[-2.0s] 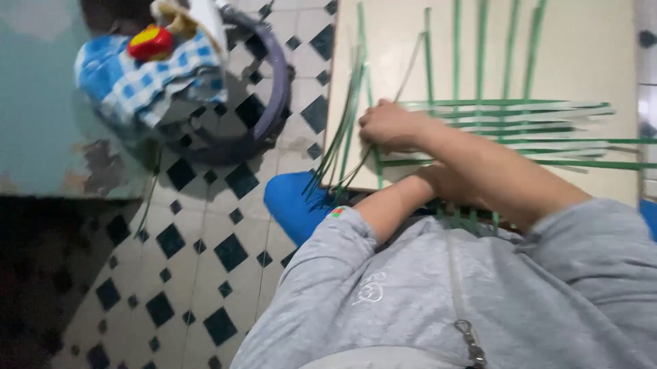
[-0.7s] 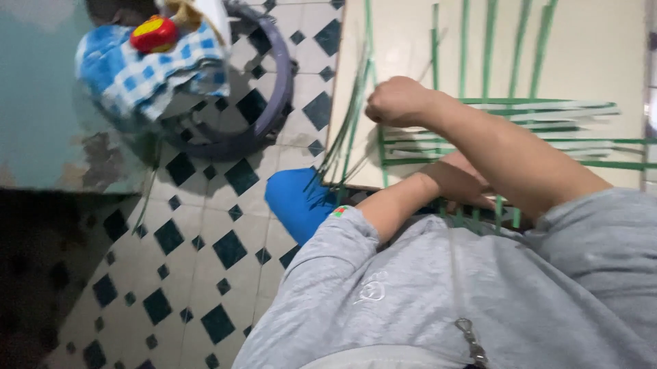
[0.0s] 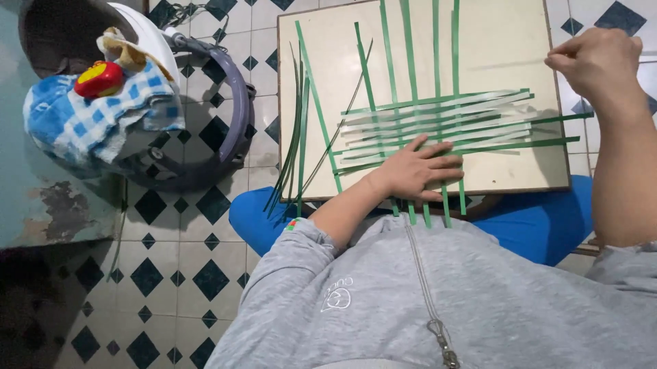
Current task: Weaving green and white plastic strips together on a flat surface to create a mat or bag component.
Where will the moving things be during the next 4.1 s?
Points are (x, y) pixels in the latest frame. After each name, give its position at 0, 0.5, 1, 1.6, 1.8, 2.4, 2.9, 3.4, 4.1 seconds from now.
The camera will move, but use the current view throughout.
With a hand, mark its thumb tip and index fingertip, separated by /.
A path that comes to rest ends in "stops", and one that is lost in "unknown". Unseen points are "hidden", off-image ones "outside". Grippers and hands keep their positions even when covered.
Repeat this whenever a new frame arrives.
translucent white plastic strip: (575, 62) (550, 51) (551, 66) (527, 92) (526, 89) (500, 70) (495, 95) (496, 98) (492, 100)
right hand: (545, 53)/(553, 56) (518, 50)/(520, 67) (467, 76)/(473, 72) (426, 90)/(436, 91) (421, 87)/(427, 83) (397, 92)/(398, 96) (400, 90)/(399, 88) (409, 77)/(407, 79) (419, 77)/(411, 79)

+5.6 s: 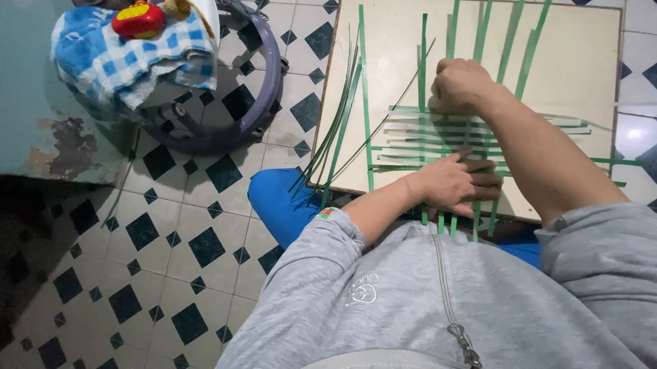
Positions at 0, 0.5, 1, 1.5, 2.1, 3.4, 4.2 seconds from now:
translucent white plastic strip: (534, 106) (499, 102) (494, 109) (491, 115) (496, 112) (488, 108) (488, 113)
right hand: (433, 99)/(446, 106) (394, 91)/(398, 87) (477, 110)/(460, 105) (477, 111)/(456, 110) (551, 84)/(526, 82) (475, 99)/(474, 91) (439, 124)/(437, 111)

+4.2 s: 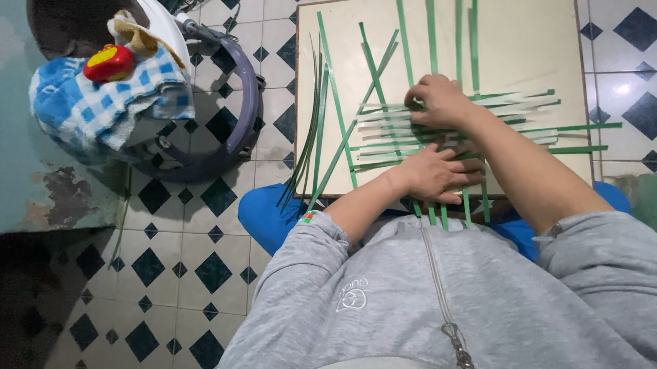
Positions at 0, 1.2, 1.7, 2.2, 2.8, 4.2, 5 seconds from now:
left hand: (466, 204)/(476, 182) (464, 203)/(487, 181) (464, 202)/(484, 179) (468, 199)/(487, 174) (471, 205)/(490, 178) (419, 163)/(426, 98) (402, 165)/(427, 96)
right hand: (412, 114)/(409, 102) (404, 149)/(371, 108) (408, 152)/(372, 115) (413, 150)/(379, 116) (409, 151)/(393, 103) (491, 166)/(475, 98) (488, 168)/(469, 96)

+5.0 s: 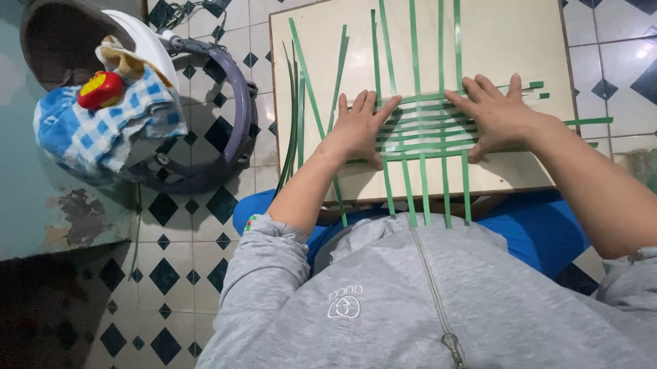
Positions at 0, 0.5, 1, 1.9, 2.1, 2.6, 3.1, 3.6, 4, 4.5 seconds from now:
left hand: (381, 168)/(398, 96) (382, 173)/(401, 99) (383, 175)/(395, 101) (382, 181)/(398, 115) (452, 199)/(466, 172) (451, 225)/(473, 191) (453, 228)/(477, 191) (460, 227)/(453, 194) (451, 220)/(459, 182) (462, 215)/(455, 178)
right hand: (470, 163)/(444, 91) (465, 161)/(434, 94) (465, 160)/(437, 92) (469, 154)/(442, 87) (464, 143)/(451, 102) (444, 123)/(440, 110) (399, 117)/(393, 104) (390, 137)/(379, 104) (393, 118)/(386, 91) (361, 139)/(353, 114)

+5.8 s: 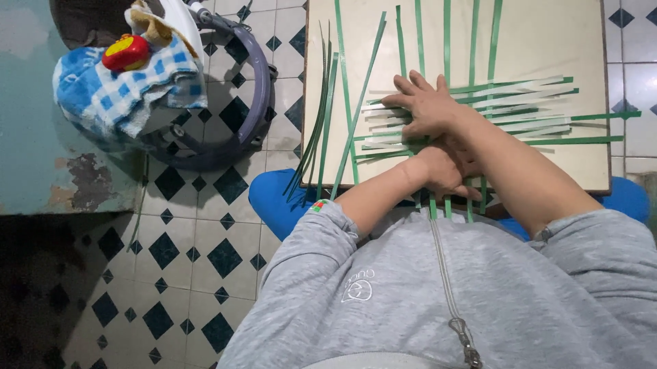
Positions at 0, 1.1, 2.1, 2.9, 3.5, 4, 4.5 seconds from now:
left hand: (481, 201)/(484, 167) (476, 201)/(502, 167) (477, 201)/(505, 168) (474, 201)/(500, 164) (477, 204)/(502, 168) (492, 202)/(499, 173) (485, 203)/(492, 176)
right hand: (409, 132)/(382, 104) (444, 93)/(439, 94) (485, 76)/(490, 71) (504, 94)/(507, 76) (465, 104)/(460, 94) (355, 135)/(360, 137) (339, 143)/(347, 144)

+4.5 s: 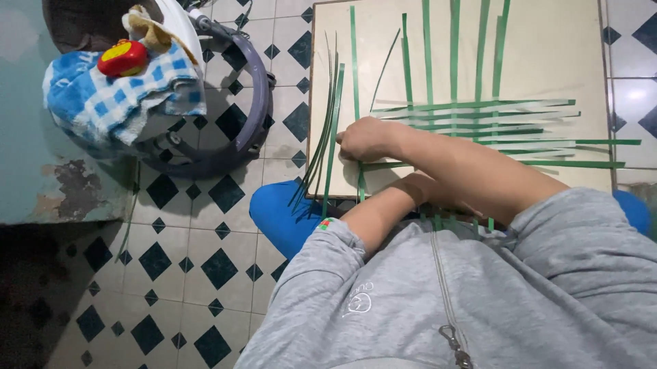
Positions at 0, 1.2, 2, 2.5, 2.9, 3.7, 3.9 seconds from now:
green plastic strip: (368, 125) (606, 60) (574, 64) (569, 63) (565, 66) (566, 79) (565, 89)
left hand: (496, 215)/(500, 188) (475, 216)/(502, 182) stops
right hand: (348, 154)/(356, 154) (583, 61)/(578, 66) (466, 96)/(462, 94) (466, 97)/(465, 98) (485, 77)/(482, 75) (509, 81)/(510, 70) (467, 93)/(466, 92)

